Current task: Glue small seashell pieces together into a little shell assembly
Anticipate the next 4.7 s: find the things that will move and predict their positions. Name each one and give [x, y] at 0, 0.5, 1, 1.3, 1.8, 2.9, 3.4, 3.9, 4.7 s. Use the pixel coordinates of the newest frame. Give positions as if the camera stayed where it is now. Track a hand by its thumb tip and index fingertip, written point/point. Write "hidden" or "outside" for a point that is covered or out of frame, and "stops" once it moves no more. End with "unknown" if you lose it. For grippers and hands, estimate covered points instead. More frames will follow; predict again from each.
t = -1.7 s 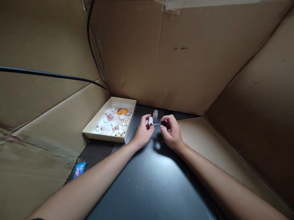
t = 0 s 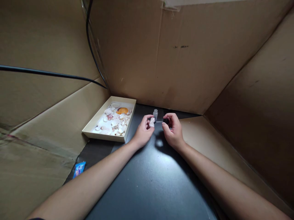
left hand: [154, 127]/[154, 117] [154, 127]/[154, 117] [153, 127]/[152, 117] [153, 127]/[152, 118] [153, 128]/[152, 119] [153, 129]/[153, 120] [153, 129]/[153, 120] [153, 129]/[151, 123] [153, 129]/[151, 126]

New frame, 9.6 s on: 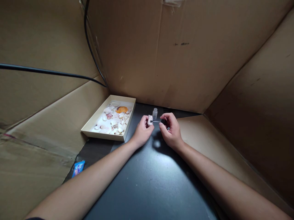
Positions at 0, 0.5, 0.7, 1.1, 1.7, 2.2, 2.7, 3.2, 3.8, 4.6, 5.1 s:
left hand: [154, 125]/[152, 121] [153, 125]/[152, 120] [153, 125]/[152, 120] [153, 125]/[152, 120] [153, 126]/[151, 117] stops

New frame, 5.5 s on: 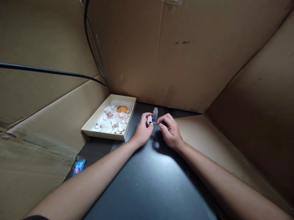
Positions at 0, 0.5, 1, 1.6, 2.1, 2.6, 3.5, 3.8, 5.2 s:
right hand: [161, 124]/[157, 124] [161, 124]/[160, 121] [160, 123]/[158, 122] [161, 124]/[159, 122] [161, 123]/[158, 122] [162, 122]/[159, 121] [162, 120]/[160, 122] [162, 121]/[160, 122] [161, 120]/[162, 116]

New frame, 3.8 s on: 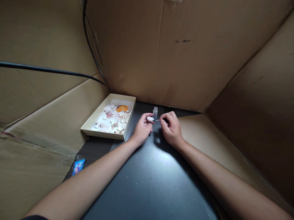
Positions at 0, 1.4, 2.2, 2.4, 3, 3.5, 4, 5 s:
right hand: [162, 120]/[160, 122] [160, 119]/[161, 115] [159, 125]/[158, 121] [160, 127]/[157, 123] [160, 128]/[157, 124] [161, 128]/[158, 125] [160, 128]/[158, 125] [158, 130]/[155, 125]

